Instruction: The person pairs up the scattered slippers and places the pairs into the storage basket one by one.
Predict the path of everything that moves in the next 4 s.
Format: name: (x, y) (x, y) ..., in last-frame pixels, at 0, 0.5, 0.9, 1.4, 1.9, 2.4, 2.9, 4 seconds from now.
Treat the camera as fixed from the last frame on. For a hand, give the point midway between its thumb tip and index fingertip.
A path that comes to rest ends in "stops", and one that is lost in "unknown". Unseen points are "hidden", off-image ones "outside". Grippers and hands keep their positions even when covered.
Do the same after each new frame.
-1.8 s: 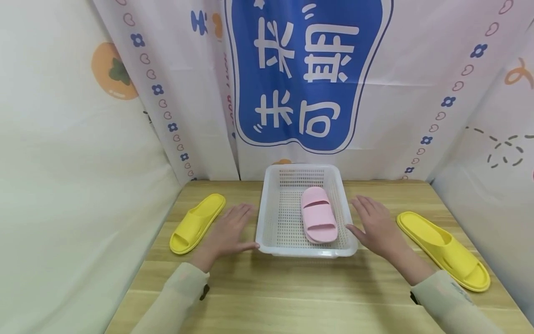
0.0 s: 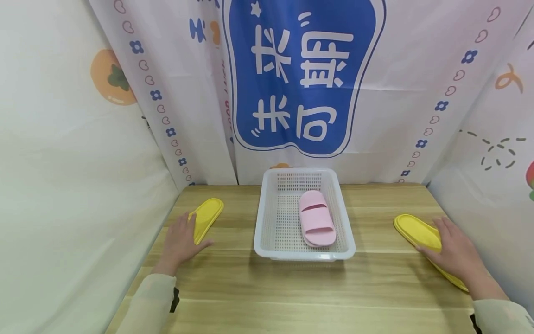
left hand: (196, 227) (193, 225) (194, 226) (192, 227) (191, 227) (189, 227) stops
right hand: (417, 232) (419, 240) (422, 244) (427, 247) stops

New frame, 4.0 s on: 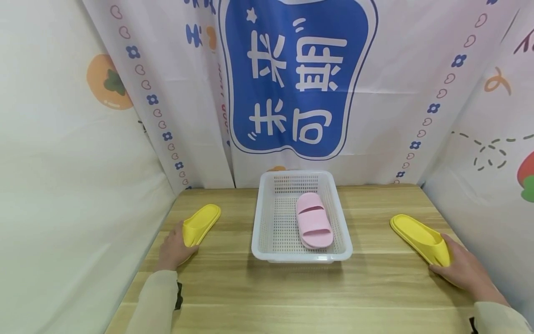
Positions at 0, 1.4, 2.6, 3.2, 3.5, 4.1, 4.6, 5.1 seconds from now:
yellow slipper: (193, 231) (195, 226) (206, 211) (216, 205) (223, 203) (238, 201) (250, 202) (263, 204)
yellow slipper: (432, 249) (431, 234) (418, 214) (412, 206) (409, 204) (397, 202) (384, 203) (367, 205)
left hand: (183, 233) (185, 229) (193, 216) (203, 211) (210, 209) (222, 208) (233, 210) (243, 212)
right hand: (426, 248) (428, 239) (420, 222) (416, 218) (414, 216) (403, 213) (391, 214) (377, 216)

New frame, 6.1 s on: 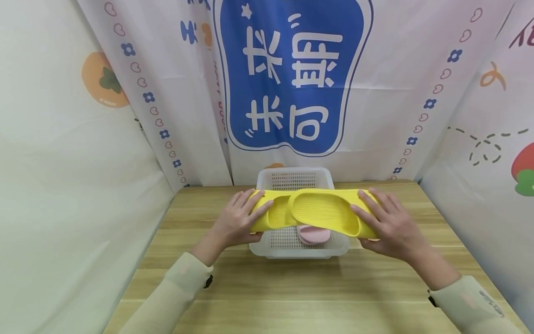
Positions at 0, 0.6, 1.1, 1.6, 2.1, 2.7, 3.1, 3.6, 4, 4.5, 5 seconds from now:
yellow slipper: (279, 210) (276, 212) (276, 213) (275, 215) (275, 216) (274, 217) (275, 217) (279, 221) (280, 219) (284, 221) (287, 221)
yellow slipper: (338, 212) (332, 215) (330, 217) (329, 219) (328, 220) (327, 219) (326, 220) (326, 224) (325, 221) (322, 223) (317, 222)
left hand: (261, 218) (266, 220) (267, 221) (268, 222) (270, 223) (268, 219) (269, 220) (271, 223) (272, 221) (276, 223) (279, 222)
right hand: (348, 222) (342, 224) (341, 226) (339, 228) (338, 229) (335, 229) (336, 228) (336, 232) (334, 230) (327, 232) (318, 230)

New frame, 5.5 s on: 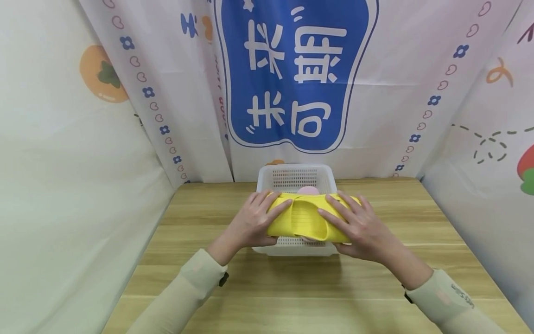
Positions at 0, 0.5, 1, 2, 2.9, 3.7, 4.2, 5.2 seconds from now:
yellow slipper: (287, 217) (289, 217) (289, 215) (287, 213) (287, 214) (287, 206) (293, 192) (298, 181)
yellow slipper: (318, 218) (318, 218) (318, 218) (314, 217) (313, 217) (314, 212) (320, 203) (319, 195)
left hand: (279, 220) (281, 219) (281, 218) (278, 216) (277, 216) (274, 211) (267, 212) (252, 219)
right hand: (319, 227) (319, 228) (319, 227) (316, 227) (317, 233) (321, 228) (329, 219) (322, 209)

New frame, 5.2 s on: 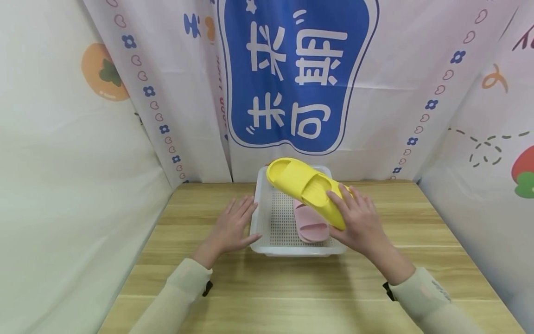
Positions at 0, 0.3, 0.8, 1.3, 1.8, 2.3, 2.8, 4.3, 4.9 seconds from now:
yellow slipper: (298, 181) (297, 180) (295, 179) (293, 178) (291, 178) (287, 181) (284, 185) (280, 191) (281, 191)
yellow slipper: (319, 196) (316, 195) (312, 193) (307, 193) (302, 194) (295, 197) (288, 199) stops
right hand: (321, 209) (318, 208) (311, 207) (303, 203) (295, 199) (288, 201) (279, 202) (269, 204) (269, 204)

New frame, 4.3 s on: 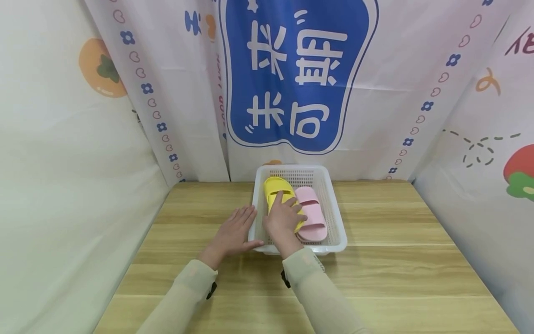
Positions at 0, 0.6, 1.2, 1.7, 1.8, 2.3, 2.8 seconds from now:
yellow slipper: (285, 202) (287, 201) (285, 203) (282, 208) (282, 208) (280, 214) (281, 214)
right hand: (268, 203) (268, 203) (265, 203) (264, 205) (264, 206) (263, 213) (263, 213)

